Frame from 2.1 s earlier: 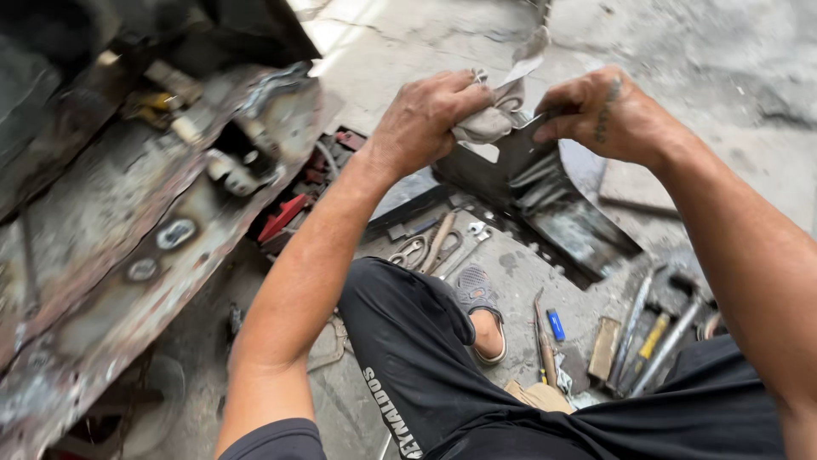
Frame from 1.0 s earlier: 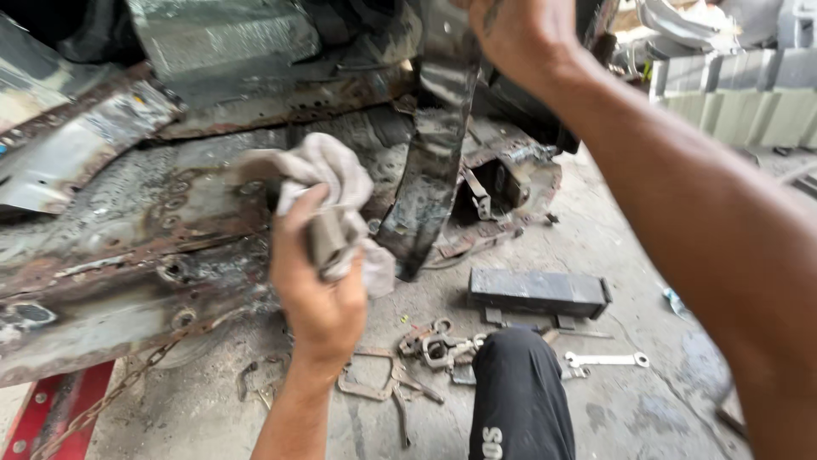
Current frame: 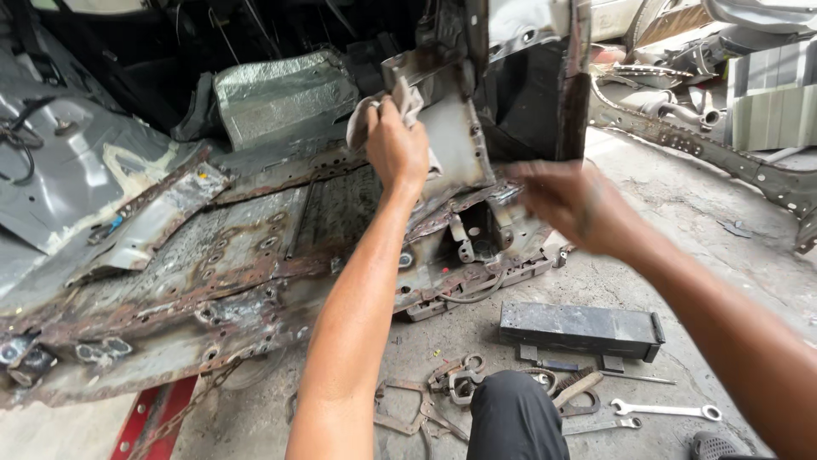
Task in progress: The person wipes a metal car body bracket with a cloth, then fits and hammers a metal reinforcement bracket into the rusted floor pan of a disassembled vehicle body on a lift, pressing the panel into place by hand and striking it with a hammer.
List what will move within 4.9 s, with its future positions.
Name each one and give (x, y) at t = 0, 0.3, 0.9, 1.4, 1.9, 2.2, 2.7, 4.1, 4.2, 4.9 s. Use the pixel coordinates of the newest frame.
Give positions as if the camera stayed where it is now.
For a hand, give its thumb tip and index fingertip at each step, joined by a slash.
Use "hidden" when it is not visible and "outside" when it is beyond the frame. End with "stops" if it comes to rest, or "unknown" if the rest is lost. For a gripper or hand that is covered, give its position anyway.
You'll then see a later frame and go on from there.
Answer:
light grey cloth rag: (387, 118) (394, 102) (414, 111) (433, 105) (439, 108) (438, 113) (454, 129) (458, 119) (460, 125) (457, 129)
curved sheet-metal reinforcement bracket: (444, 138) (460, 135) (463, 150) (486, 143) (491, 141) (490, 149) (502, 145) (509, 151) (505, 160) (499, 164)
left hand: (408, 121)/(389, 97) (413, 111)/(397, 81) (407, 100)/(403, 87) (432, 99)/(427, 83) (437, 100)/(436, 93) (435, 108)/(434, 98) (445, 114)/(444, 109) (448, 118)/(448, 82) (447, 120)/(447, 86) (443, 124)/(449, 88)
right hand: (527, 194)/(513, 176) (602, 287)/(590, 275) (599, 315)/(590, 308) (593, 323)/(590, 313) (590, 329)/(587, 321) (594, 328)/(591, 321) (582, 334)/(581, 329) (567, 346)/(568, 342) (564, 347)/(566, 344) (559, 349)/(560, 347)

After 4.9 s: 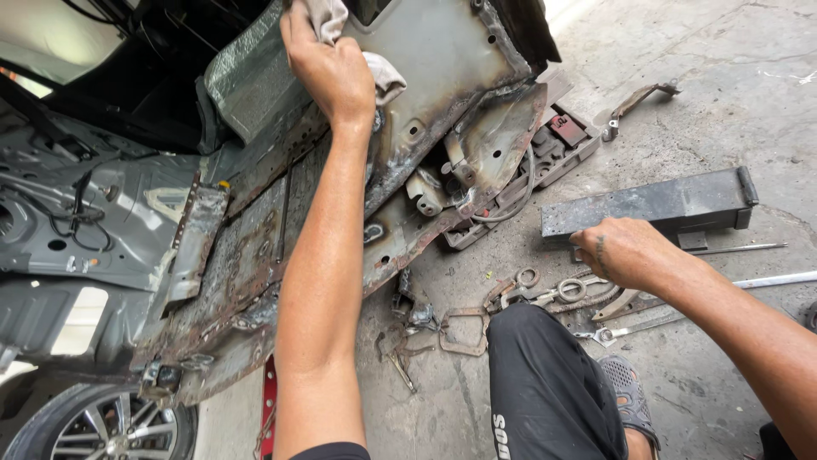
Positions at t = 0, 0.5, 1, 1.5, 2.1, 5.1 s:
curved sheet-metal reinforcement bracket: (428, 64) (426, 50) (424, 33) (423, 36) (434, 42) hidden
left hand: (334, 47)/outside (339, 51)/(316, 3) (352, 48)/(313, 1) (316, 5)/(325, 6) (366, 30)/(349, 22) unknown
right hand: (581, 255)/(585, 251) (577, 251)/(585, 251) (575, 255)/(574, 250) (590, 265)/(584, 257) (585, 274)/(589, 267) (594, 310)/(585, 296)

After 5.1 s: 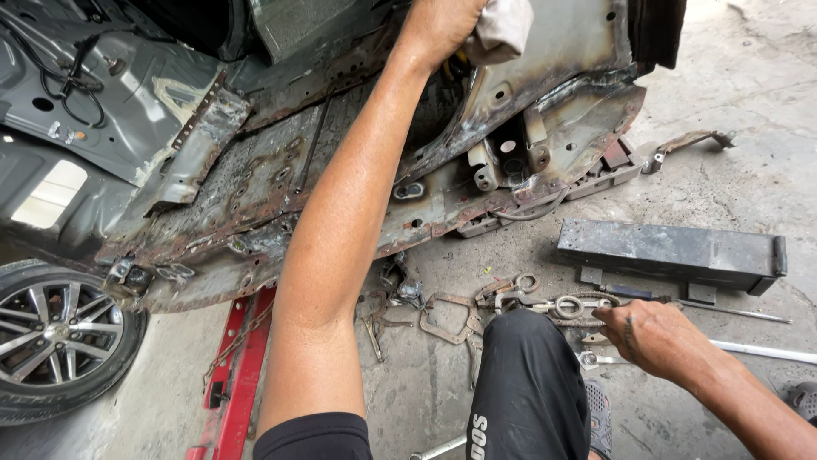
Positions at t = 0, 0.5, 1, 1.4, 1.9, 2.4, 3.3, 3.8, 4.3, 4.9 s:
light grey cloth rag: hidden outside (468, 13) (474, 16) (471, 22) (454, 8) (357, 45) hidden hidden hidden
curved sheet-metal reinforcement bracket: hidden (547, 9) (560, 2) outside (554, 6) (524, 0) (485, 88) stops
right hand: (606, 331)/(598, 315) (603, 325)/(593, 310) (598, 317)/(599, 316) (592, 319)/(598, 320) (573, 329)/(576, 329) (612, 306)/(610, 300) (734, 289)/(729, 270) outside outside outside

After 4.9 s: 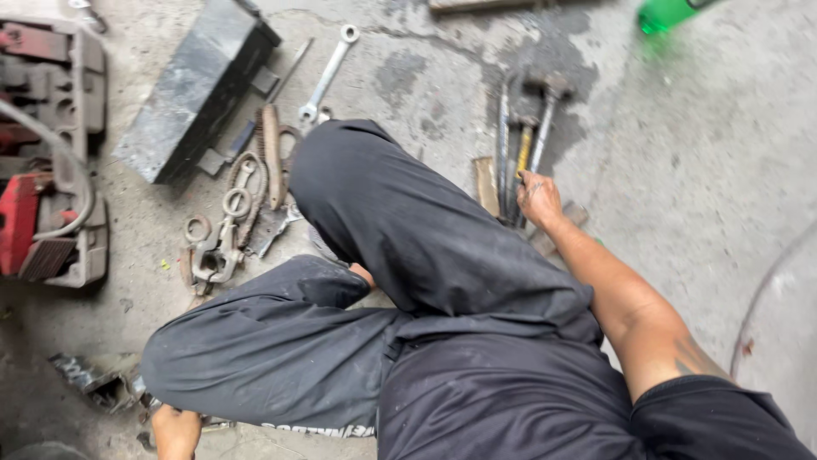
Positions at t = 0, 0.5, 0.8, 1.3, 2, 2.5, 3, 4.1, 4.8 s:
yellow-handled hammer: (523, 153) (547, 179) (568, 188) (532, 143) (360, 73) (146, 261) (194, 417) outside outside
left hand: (193, 383)/(190, 379) (239, 290)/(211, 267) (253, 291)/(234, 267) (328, 331)/(309, 310) outside outside outside outside outside
right hand: (524, 187)/(526, 175) (539, 166)/(557, 164) (553, 169)/(570, 168) (508, 141)/(519, 138) (366, 109)/(401, 86) (145, 300)/(172, 245) outside/(230, 397) outside outside

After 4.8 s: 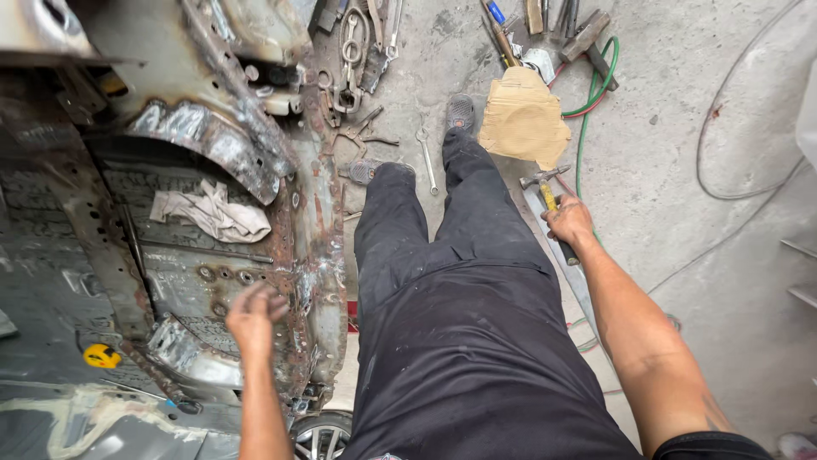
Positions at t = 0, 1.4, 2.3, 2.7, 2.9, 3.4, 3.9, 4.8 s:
yellow-handled hammer: (551, 204) hidden (490, 84) (393, 177) (399, 209) (374, 196) (238, 220) (249, 116)
dark metal dolly block: hidden hidden (474, 85) (412, 182) (400, 186) (376, 156) (239, 14) (178, 21)
left hand: (264, 295)/(264, 285) (351, 281)/(341, 279) (407, 205)/(389, 189) (393, 174)/(389, 164) (374, 194)/(377, 186) (317, 199)/(328, 186) (203, 193)/(203, 179) (231, 128)/(238, 102)

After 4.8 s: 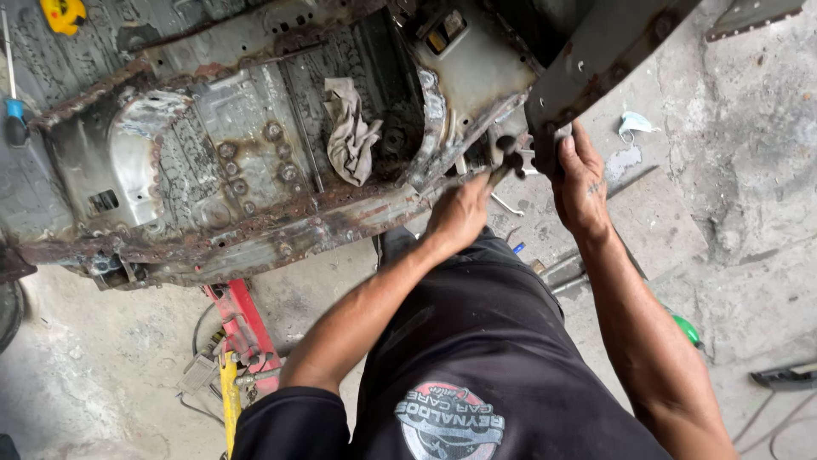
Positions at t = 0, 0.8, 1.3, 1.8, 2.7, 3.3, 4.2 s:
yellow-handled hammer: (492, 181) (481, 155) (496, 191) (496, 197) (513, 163) (448, 166) (488, 166)
dark metal dolly block: (559, 143) (564, 146) (564, 146) (566, 142) (581, 142) (589, 135) (572, 135)
left hand: (483, 174)/(493, 166) (468, 162)/(467, 134) (484, 196)/(486, 170) (489, 193)/(492, 176) (503, 184)/(501, 165) (468, 182)/(473, 179) (498, 181)/(515, 195)
right hand: (568, 137)/(559, 108) (572, 138)/(562, 112) (571, 136)/(562, 107) (571, 132)/(557, 113) (585, 132)/(573, 106) (594, 126)/(580, 105) (576, 126)/(561, 106)

